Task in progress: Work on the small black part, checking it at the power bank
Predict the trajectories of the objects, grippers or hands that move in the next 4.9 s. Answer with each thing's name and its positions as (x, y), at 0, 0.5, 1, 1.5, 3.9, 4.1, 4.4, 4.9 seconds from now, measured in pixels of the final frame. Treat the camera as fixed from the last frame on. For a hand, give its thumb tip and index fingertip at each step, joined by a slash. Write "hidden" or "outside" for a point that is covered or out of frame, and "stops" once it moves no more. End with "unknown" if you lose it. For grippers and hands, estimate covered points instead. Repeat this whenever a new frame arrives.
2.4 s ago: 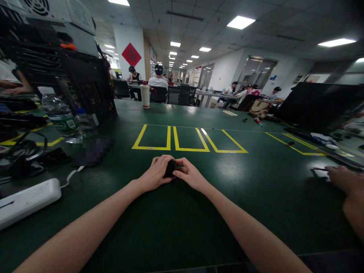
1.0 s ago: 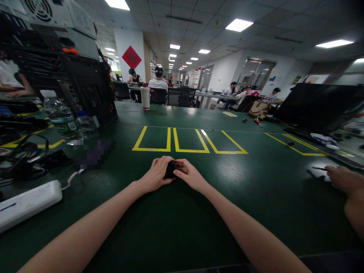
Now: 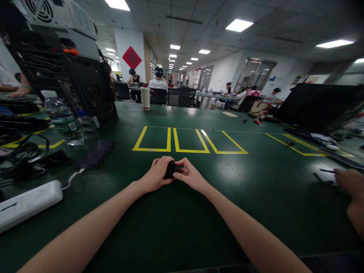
small black plastic part: (169, 170) (170, 170) (170, 170) (170, 169) (33, 235) (38, 232) (99, 202) (173, 164)
left hand: (172, 178)/(176, 162) (172, 178)/(176, 162) (173, 177)/(177, 162) (171, 178)/(176, 162) (45, 236)/(63, 201) unknown
right hand: (175, 176)/(176, 167) (175, 176)/(175, 166) (175, 173)/(175, 164) (175, 177)/(174, 166) (22, 252)/(44, 216) (35, 243)/(53, 212) (99, 211)/(102, 191) (176, 169)/(173, 157)

